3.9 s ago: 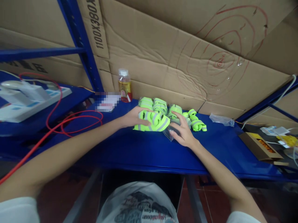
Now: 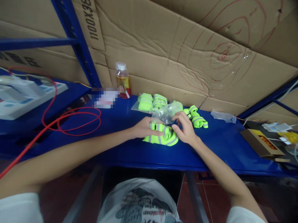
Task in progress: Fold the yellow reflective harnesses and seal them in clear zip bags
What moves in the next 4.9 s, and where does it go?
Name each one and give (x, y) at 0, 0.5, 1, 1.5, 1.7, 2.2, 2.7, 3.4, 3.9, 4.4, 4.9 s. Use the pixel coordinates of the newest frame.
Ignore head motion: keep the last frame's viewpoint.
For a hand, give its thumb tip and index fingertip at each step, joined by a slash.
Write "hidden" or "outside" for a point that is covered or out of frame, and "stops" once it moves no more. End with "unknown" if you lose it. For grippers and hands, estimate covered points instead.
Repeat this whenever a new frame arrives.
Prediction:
yellow reflective harness: (161, 135) (162, 129) (160, 131) (158, 132) (156, 133) (171, 135) (168, 133) (168, 130) (168, 127) (169, 124) (168, 124)
clear zip bag: (166, 114) (172, 114) (161, 109) (159, 109) (158, 109) (151, 101) (149, 111) (144, 109) (154, 104) (158, 106) (155, 108)
left hand: (164, 135)/(165, 125) (162, 135)/(164, 124) (160, 120)/(165, 121) (160, 119)/(165, 122) (159, 115)/(159, 122) (147, 116)/(151, 114) (153, 123)/(157, 118) (159, 125)/(162, 121) (153, 122)/(159, 119) (153, 121)/(154, 121) (160, 129)/(158, 132)
right hand: (169, 127)/(170, 122) (157, 140)/(168, 120) (158, 138)/(160, 126) (150, 138)/(155, 128) (151, 138)/(154, 130) (167, 143)/(166, 131) (162, 132)/(164, 121) (160, 129)/(165, 119) (163, 125)/(168, 118) (167, 120)/(173, 117) (168, 119)/(173, 118)

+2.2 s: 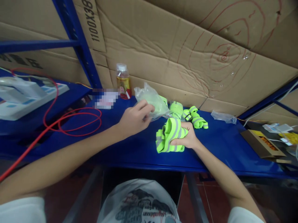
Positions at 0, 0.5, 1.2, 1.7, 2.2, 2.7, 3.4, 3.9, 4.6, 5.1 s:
yellow reflective harness: (171, 136) (168, 133) (169, 130) (168, 127) (169, 125) (169, 125) (164, 123) (161, 124) stops
clear zip bag: (152, 102) (149, 111) (145, 110) (155, 105) (158, 106) (155, 109) (159, 109) (160, 113) stops
left hand: (148, 117)/(151, 114) (154, 123)/(157, 119) (160, 126)/(163, 122) (153, 122)/(159, 119) (153, 121)/(155, 121) (160, 129)/(159, 133) (164, 135)/(165, 121) (162, 134)/(163, 123) (161, 126)/(161, 123) (165, 135)/(161, 120)
right hand: (167, 144)/(166, 132) (162, 133)/(165, 122) (161, 130)/(165, 119) (163, 125)/(168, 118) (167, 120)/(173, 117) (168, 119)/(174, 119) (168, 122)/(171, 117) (165, 122)/(165, 116) (161, 131)/(163, 115) (160, 128)/(166, 120)

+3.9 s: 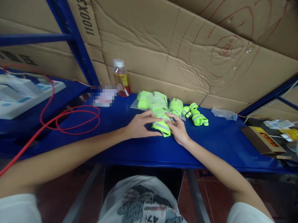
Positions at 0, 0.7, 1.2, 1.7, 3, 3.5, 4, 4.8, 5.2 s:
yellow reflective harness: (161, 121) (161, 117) (161, 119) (159, 118) (162, 125) (161, 126) (159, 133) (157, 134) (158, 145)
clear zip bag: (159, 110) (158, 112) (159, 112) (158, 114) (162, 124) (161, 124) (159, 131) (157, 132) (158, 143)
left hand: (161, 132)/(162, 121) (160, 123)/(160, 121) (164, 132)/(160, 117) (156, 122)/(161, 112) (162, 120)/(159, 119) (159, 112)/(158, 110) (159, 113)/(155, 113) (156, 111)/(153, 112) (163, 119)/(160, 121)
right hand: (165, 120)/(164, 113) (161, 128)/(162, 113) (159, 126)/(165, 118) (164, 124)/(162, 112) (166, 133)/(169, 116) (173, 114)/(171, 113) (171, 115)/(171, 114) (173, 116)/(173, 116) (166, 125)/(165, 123)

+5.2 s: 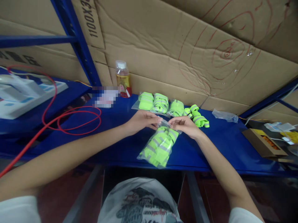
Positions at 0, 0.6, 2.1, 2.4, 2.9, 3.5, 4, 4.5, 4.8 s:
yellow reflective harness: (159, 147) (160, 151) (155, 149) (154, 151) (154, 146) (154, 143) (155, 140) (155, 144) (155, 145)
clear zip bag: (159, 145) (160, 149) (155, 148) (154, 149) (153, 144) (154, 142) (155, 139) (155, 142) (154, 144)
left hand: (165, 120)/(161, 123) (165, 124)/(162, 124) (162, 127)/(158, 127) (163, 128)/(158, 128) (161, 125)/(158, 125) (161, 122)/(157, 122) (161, 119)/(156, 120) (164, 121)/(159, 123) (165, 123)/(161, 124)
right hand: (168, 127)/(167, 125) (165, 128)/(165, 127) (163, 130)/(165, 130) (162, 130)/(164, 130) (166, 127)/(166, 127) (168, 124)/(168, 124) (170, 121)/(169, 121) (167, 123)/(167, 123) (165, 125)/(165, 123)

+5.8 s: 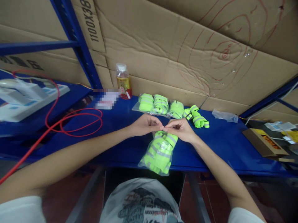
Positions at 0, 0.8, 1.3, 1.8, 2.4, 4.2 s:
yellow reflective harness: (159, 152) (169, 130) (171, 100) (173, 97) stops
clear zip bag: (159, 152) (169, 128) (171, 102) (173, 98) stops
yellow reflective harness: (197, 118) (197, 118) (197, 118) (195, 116) (207, 105) (194, 69)
left hand: (165, 129)/(163, 129) (153, 105)/(160, 114) (158, 114)/(156, 111) (155, 120)/(158, 118) (157, 120)/(159, 114) outside/(130, 15)
right hand: (163, 132)/(164, 131) (182, 113)/(176, 116) (170, 118)/(168, 111) (191, 119)/(196, 106) (210, 105)/(215, 92) unknown

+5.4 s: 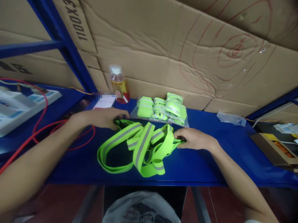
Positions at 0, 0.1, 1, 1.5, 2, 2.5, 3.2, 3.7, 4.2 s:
yellow reflective harness: (142, 147) (141, 146) (158, 130) (164, 124) (163, 126) (165, 132) (166, 120) (164, 81) (158, 92)
right hand: (178, 149)/(178, 144) (181, 138)/(181, 140) unknown

